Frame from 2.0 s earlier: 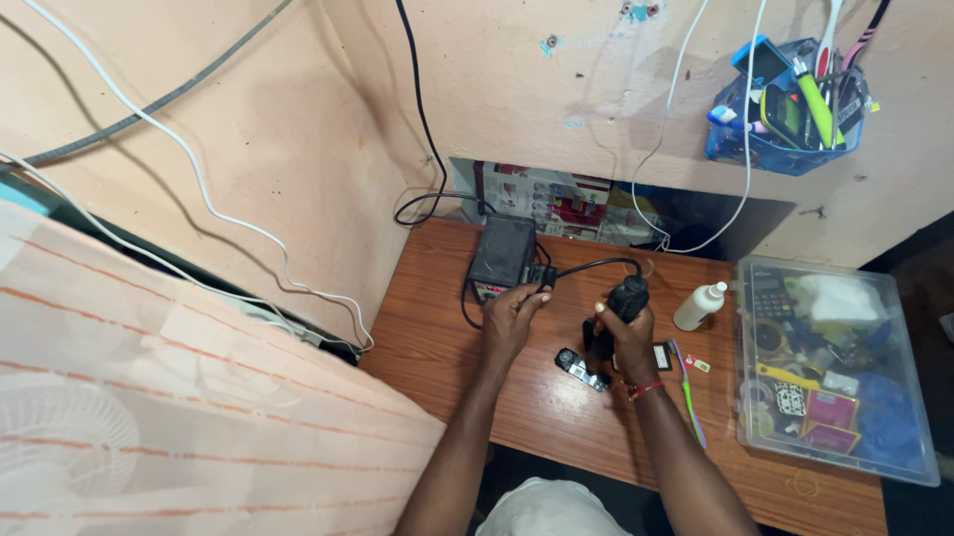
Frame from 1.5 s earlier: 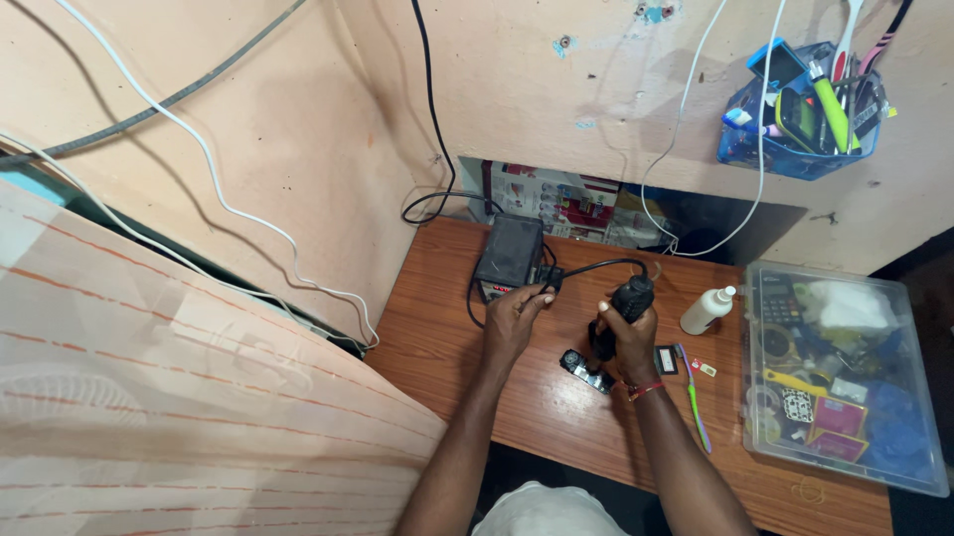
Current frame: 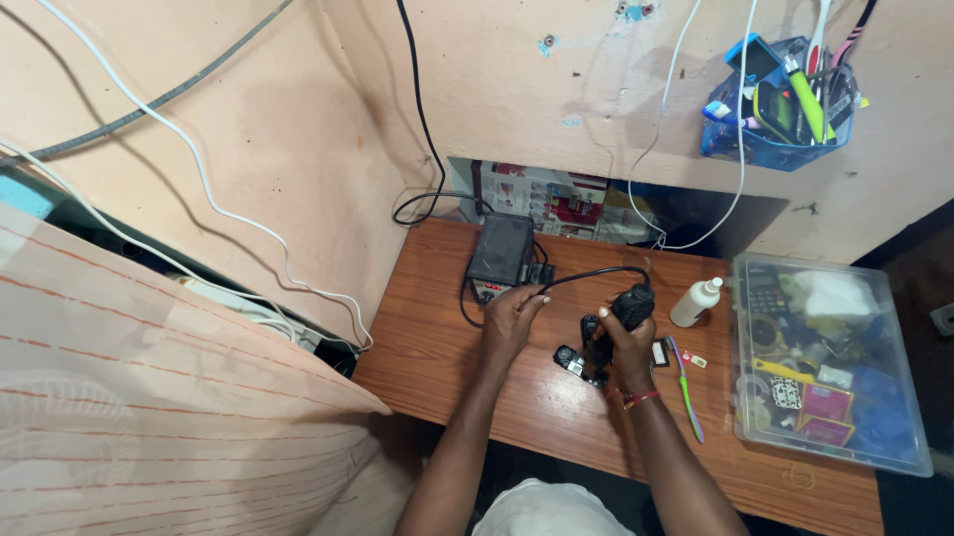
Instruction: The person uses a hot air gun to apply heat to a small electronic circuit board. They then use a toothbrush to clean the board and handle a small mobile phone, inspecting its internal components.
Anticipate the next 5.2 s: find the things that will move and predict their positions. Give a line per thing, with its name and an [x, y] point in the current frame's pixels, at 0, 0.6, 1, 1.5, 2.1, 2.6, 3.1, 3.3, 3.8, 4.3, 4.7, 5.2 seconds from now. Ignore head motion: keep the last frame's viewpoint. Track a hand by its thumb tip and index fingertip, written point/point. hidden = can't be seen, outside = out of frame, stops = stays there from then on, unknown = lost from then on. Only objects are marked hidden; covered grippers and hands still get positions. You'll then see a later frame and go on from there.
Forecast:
black hot air gun cord: [560, 281] [559, 281] [556, 279] [560, 289] [560, 289] [559, 278] [564, 284] [566, 289] [569, 304] stops
left hand: [548, 297]/[546, 288] [543, 299]/[544, 291] [541, 292]/[542, 283] [542, 305]/[546, 295] [540, 300]/[544, 290] [536, 290]/[540, 278] [547, 306]/[550, 295] [549, 310]/[552, 301] [563, 324]/[563, 317] [560, 325]/[562, 317] [550, 320]/[552, 312] [562, 321]/[562, 314]

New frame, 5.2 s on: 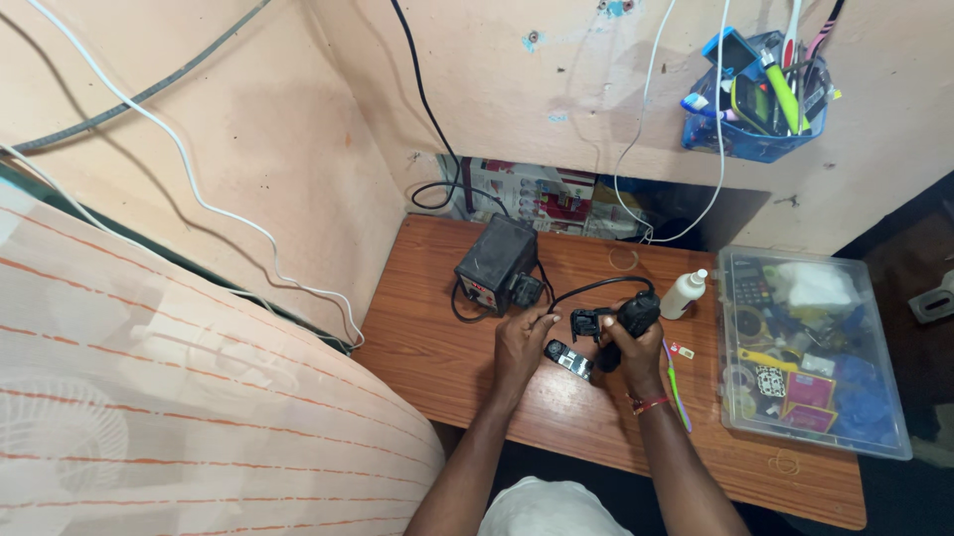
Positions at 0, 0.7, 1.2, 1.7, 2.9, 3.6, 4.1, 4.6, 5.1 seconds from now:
black hot air gun handpiece: [637, 317] [642, 307] [637, 299] [634, 297] [629, 295] [624, 298] [619, 296] stops
black hot air gun cord: [562, 298] [563, 294] [562, 290] [561, 290] [555, 288] [552, 284] stops
left hand: [556, 316]/[557, 309] [557, 312]/[557, 305] [555, 310]/[554, 304] [554, 310]/[554, 306] [548, 308]/[546, 301] [543, 305]/[543, 298] [541, 306]/[541, 300] [533, 305]/[534, 297] [533, 305]/[534, 297]
right hand: [607, 319]/[614, 309] [612, 307]/[621, 298] [608, 300]/[617, 292] [605, 300]/[614, 292] [602, 296]/[609, 287] [597, 301]/[604, 290] [593, 300]/[598, 289] stops

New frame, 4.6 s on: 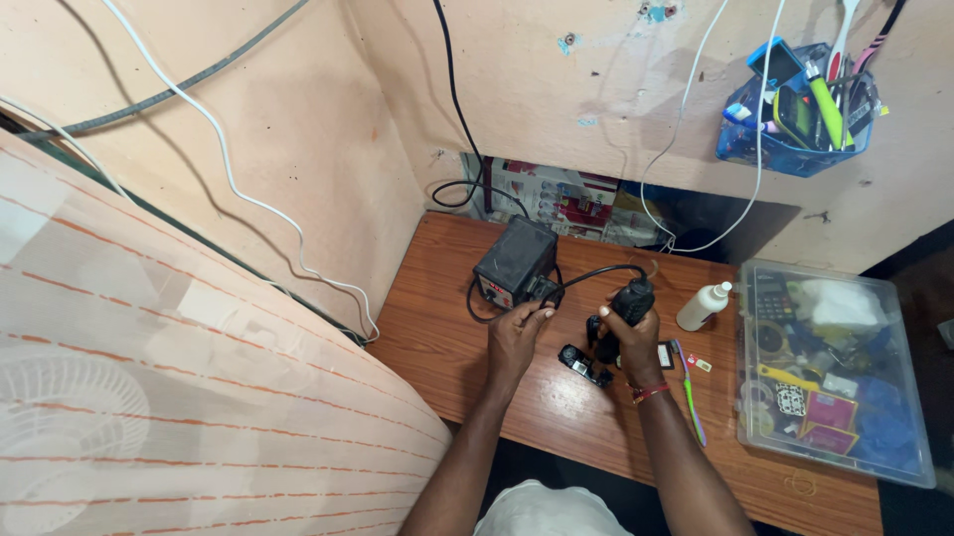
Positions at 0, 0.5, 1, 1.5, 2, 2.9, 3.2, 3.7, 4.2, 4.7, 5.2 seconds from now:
black hot air gun handpiece: [629, 305] [630, 307] [641, 314] [659, 307] [625, 257] [612, 275] [595, 275] [628, 261] [598, 256] [567, 281] [526, 304]
black hot air gun cord: [563, 286] [565, 285] [580, 285] [613, 239] [542, 191] [562, 229] [555, 229] [534, 239] [539, 362] stops
left hand: [549, 310]/[549, 302] [549, 310]/[549, 302] [557, 312]/[560, 302] [562, 268]/[563, 259] [514, 235]/[511, 212] [567, 240]/[565, 250] [552, 240]/[558, 238] [520, 262]/[527, 247] [558, 264]/[561, 243] [564, 293]/[555, 279] [518, 325]/[508, 322]
right hand: [602, 309]/[609, 298] [602, 311]/[609, 299] [612, 316]/[619, 306] [627, 305]/[637, 298] [607, 269]/[633, 241] [603, 291]/[626, 262] [582, 289]/[602, 266] [598, 265]/[604, 237] [593, 255]/[588, 248] [593, 275]/[574, 250] [586, 291]/[588, 275]

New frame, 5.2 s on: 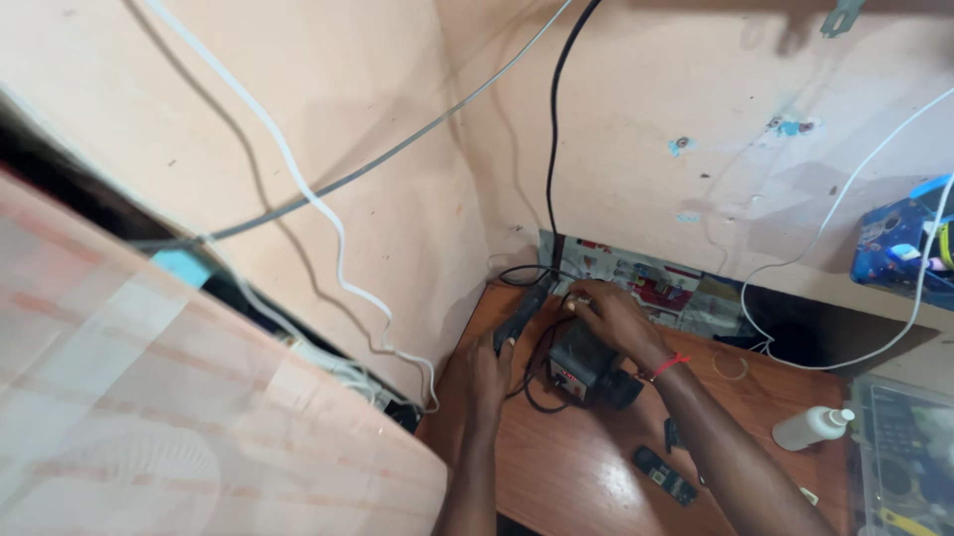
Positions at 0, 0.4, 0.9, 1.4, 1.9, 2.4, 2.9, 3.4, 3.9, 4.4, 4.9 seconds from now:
black hot air gun handpiece: [516, 320] [521, 322] [573, 315] [705, 357] [668, 318] [679, 321] [724, 348] [806, 364] [754, 311] [690, 314] [645, 343]
black rework station box: [581, 362] [581, 362] [581, 362] [534, 295] [523, 281] [513, 277] stops
black hot air gun cord: [528, 380] [528, 380] [528, 380] [528, 380] [528, 380] [528, 380] [528, 380] [514, 393] [547, 456] [491, 377] [491, 377]
left hand: [509, 341]/[499, 339] [514, 339]/[504, 316] [568, 334]/[566, 257] [533, 315]/[511, 275] [539, 298]/[492, 279] [505, 264]/[461, 260] [551, 399]/[538, 381] [505, 393]/[503, 390] [592, 393]/[590, 388] [557, 419]/[556, 401] [567, 384]/[568, 373]
right hand: [573, 304]/[574, 288] [527, 341]/[512, 288] [578, 353]/[571, 309] [666, 371]/[675, 343] [627, 326]/[639, 312] [638, 322]/[652, 312] [675, 346]/[683, 342] [750, 352]/[767, 347] [706, 305]/[717, 301] [650, 311]/[659, 310] [613, 342]/[621, 339]

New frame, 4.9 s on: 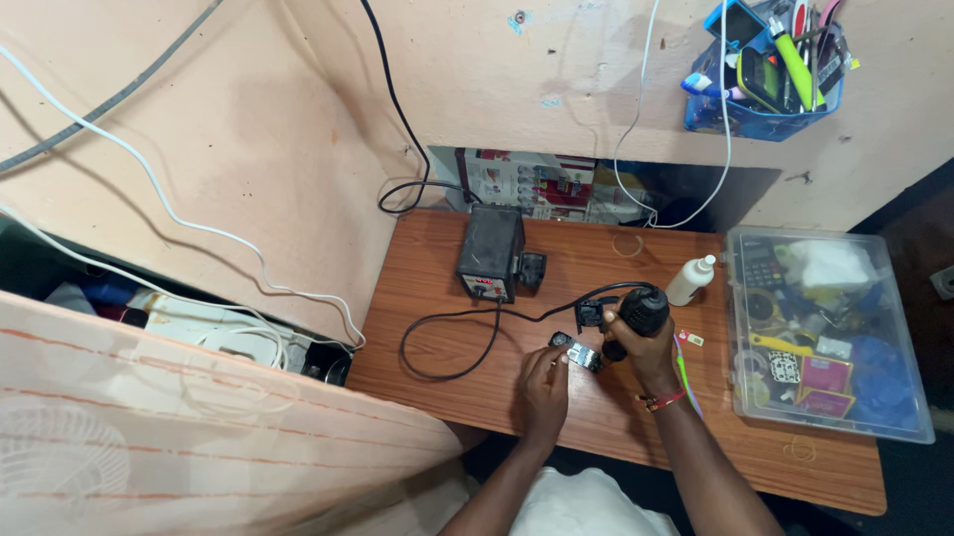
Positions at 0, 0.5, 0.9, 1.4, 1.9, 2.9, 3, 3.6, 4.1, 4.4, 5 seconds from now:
black hot air gun handpiece: [641, 316] [660, 326] [663, 316] [639, 317] [641, 319] [638, 318] [633, 318] [635, 314] [630, 307] [625, 304] [630, 299]
black hot air gun cord: [484, 354] [524, 320] [484, 342] [518, 354] [545, 360] stops
left hand: [562, 359]/[564, 348] [523, 326]/[520, 310] [549, 372]/[540, 357] [551, 366]/[545, 362] [550, 369]/[547, 368] [548, 373]/[545, 373] [548, 374]/[544, 373] [546, 373]/[541, 372] stops
right hand: [608, 316]/[616, 312] [622, 330]/[630, 324] [624, 319]/[632, 314] [603, 319]/[612, 319] [608, 320]/[616, 320] [605, 316]/[611, 320] [602, 318]/[609, 320] [603, 316]/[609, 315] [599, 309]/[608, 307] [596, 308]/[602, 305] [599, 302]/[605, 303]

